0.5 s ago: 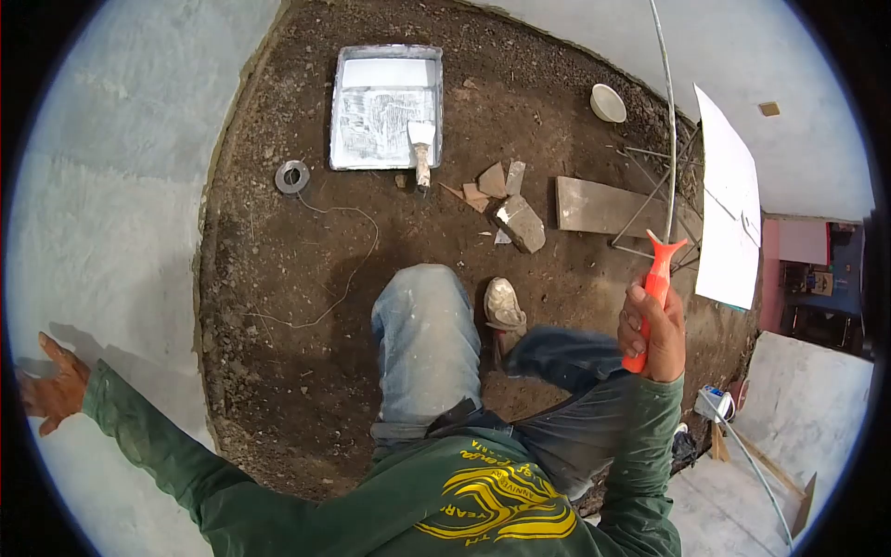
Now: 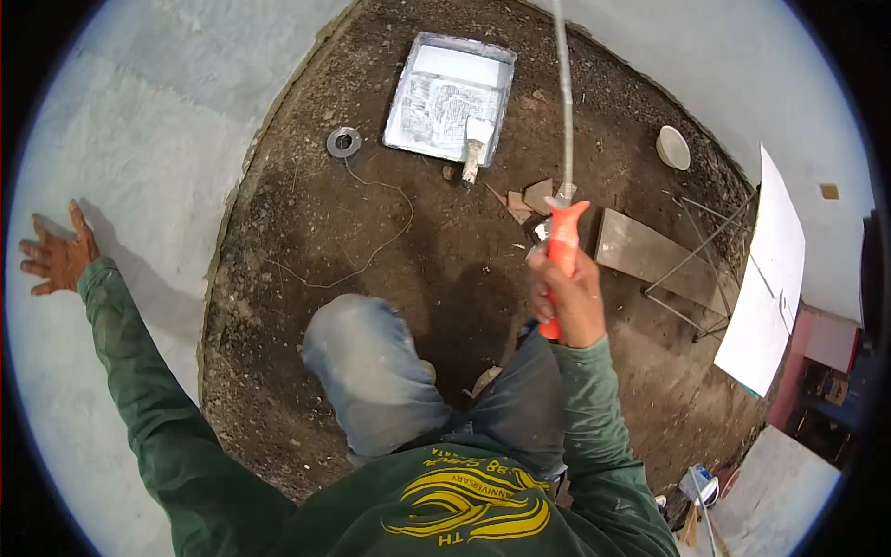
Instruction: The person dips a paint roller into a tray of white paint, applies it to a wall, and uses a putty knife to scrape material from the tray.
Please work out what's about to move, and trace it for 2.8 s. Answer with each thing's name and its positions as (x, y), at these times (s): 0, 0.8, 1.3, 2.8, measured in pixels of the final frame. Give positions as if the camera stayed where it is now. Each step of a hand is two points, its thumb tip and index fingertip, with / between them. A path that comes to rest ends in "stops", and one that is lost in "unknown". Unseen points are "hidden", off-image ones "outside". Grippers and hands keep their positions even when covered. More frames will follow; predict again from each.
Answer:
paint roller with orange handle: (567, 195) (445, 169) (395, 206) (450, 201)
left hand: (77, 197)/(30, 210) (459, 174)/(470, 183) (409, 262)/(423, 268) (458, 220)/(467, 227)
right hand: (536, 260)/(543, 260) (466, 303)/(459, 277) (542, 262)/(570, 231) (475, 213)/(445, 211)

